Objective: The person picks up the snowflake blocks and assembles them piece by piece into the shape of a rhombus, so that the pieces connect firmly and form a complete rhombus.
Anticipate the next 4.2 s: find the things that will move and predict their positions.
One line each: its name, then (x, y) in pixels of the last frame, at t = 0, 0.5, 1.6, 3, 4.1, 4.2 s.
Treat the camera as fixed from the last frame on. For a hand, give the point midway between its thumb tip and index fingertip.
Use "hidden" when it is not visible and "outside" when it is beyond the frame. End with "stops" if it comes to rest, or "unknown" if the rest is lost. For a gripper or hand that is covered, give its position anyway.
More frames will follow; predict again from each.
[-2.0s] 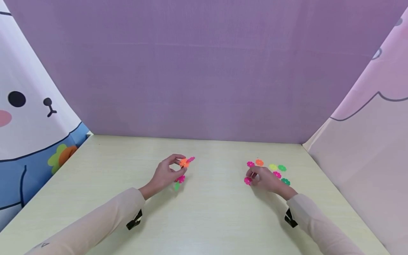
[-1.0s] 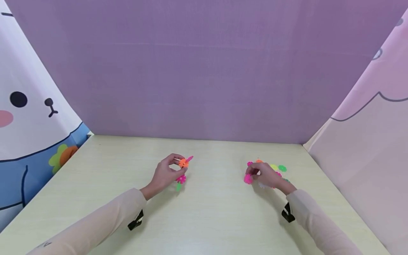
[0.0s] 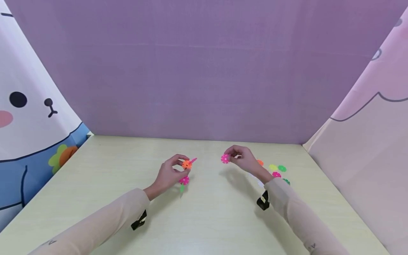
pink snowflake block: (225, 159) (207, 154) (197, 157) stops
right hand: (225, 157) (207, 153) (197, 155) stops

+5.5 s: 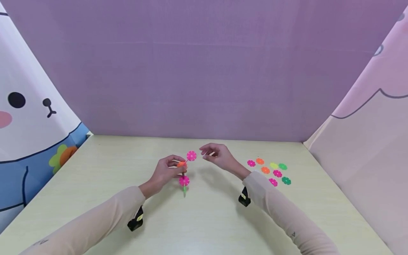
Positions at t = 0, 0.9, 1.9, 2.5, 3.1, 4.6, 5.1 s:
pink snowflake block: (251, 163) hidden (251, 162) (252, 164) (239, 155) (200, 151) (200, 152)
right hand: (201, 154) (242, 159) (248, 163) (251, 161) (239, 153) (200, 150) (200, 151)

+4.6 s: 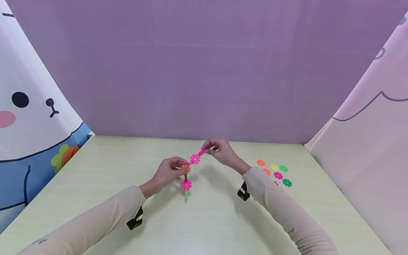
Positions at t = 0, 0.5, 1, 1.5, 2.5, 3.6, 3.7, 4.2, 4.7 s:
pink snowflake block: (201, 152) (201, 152) (201, 153) (201, 153) (199, 155) (196, 149) stops
left hand: (188, 168) (188, 166) (190, 164) (191, 162) (191, 165) (188, 161) stops
right hand: (201, 151) (201, 151) (200, 152) (200, 153) (198, 154) (237, 163) (242, 165) (255, 174) (255, 176)

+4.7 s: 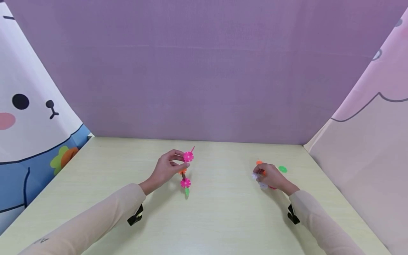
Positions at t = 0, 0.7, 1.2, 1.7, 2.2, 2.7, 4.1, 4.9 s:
white snowflake block: (255, 176) (254, 174) (242, 161) (225, 150) (207, 144) (200, 144) (198, 146) (198, 147)
right hand: (255, 177) (254, 171) (242, 159) (225, 148) (207, 141) (200, 141) (197, 143) (197, 145)

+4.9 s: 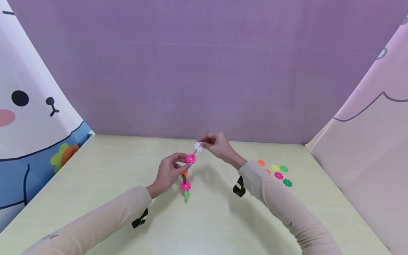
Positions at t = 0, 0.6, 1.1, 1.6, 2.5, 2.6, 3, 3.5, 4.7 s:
multicolored chain of snowflake blocks: (184, 178) (184, 178) (185, 175) (182, 175) (179, 174) (178, 173) (178, 173) (181, 171) (189, 176)
pink snowflake block: (191, 159) (191, 158) (192, 156) (187, 156) (181, 153) (180, 153) (179, 153) (180, 153) (183, 160)
pink snowflake block: (195, 152) (196, 152) (197, 149) (190, 149) (184, 147) (182, 146) (181, 146) (182, 147) (181, 152)
white snowflake block: (198, 146) (199, 147) (199, 144) (193, 143) (186, 141) (185, 140) (184, 140) (183, 141) (180, 145)
white snowflake block: (264, 184) (264, 184) (264, 184) (264, 184) (264, 184) (264, 184) (263, 184) (264, 184) (246, 166)
left hand: (189, 162) (189, 162) (190, 159) (186, 157) (181, 154) stops
right hand: (198, 144) (198, 145) (199, 141) (218, 150) (259, 176) (261, 178) (264, 183) (263, 184) (247, 165)

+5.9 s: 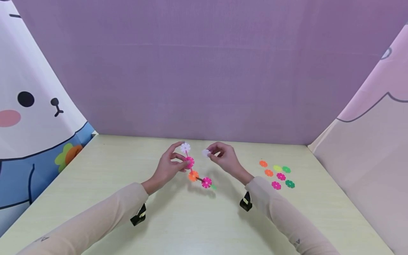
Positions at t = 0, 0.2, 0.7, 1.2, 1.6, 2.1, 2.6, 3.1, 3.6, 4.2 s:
white snowflake block: (186, 147) (186, 148) (188, 148) (188, 149) (189, 149) (189, 152) (190, 153) (186, 151) (181, 151) (176, 150)
white snowflake block: (207, 153) (202, 153) (197, 152) (196, 152) (196, 153) (196, 155) (196, 156) (194, 155) (188, 154) (184, 152)
left hand: (186, 152) (186, 152) (187, 152) (188, 153) (189, 153) (189, 156) (190, 157) (187, 156) (182, 156) (177, 154)
right hand: (207, 153) (202, 153) (198, 152) (197, 154) (196, 154) (196, 157) (196, 157) (197, 158) (216, 161) (250, 169)

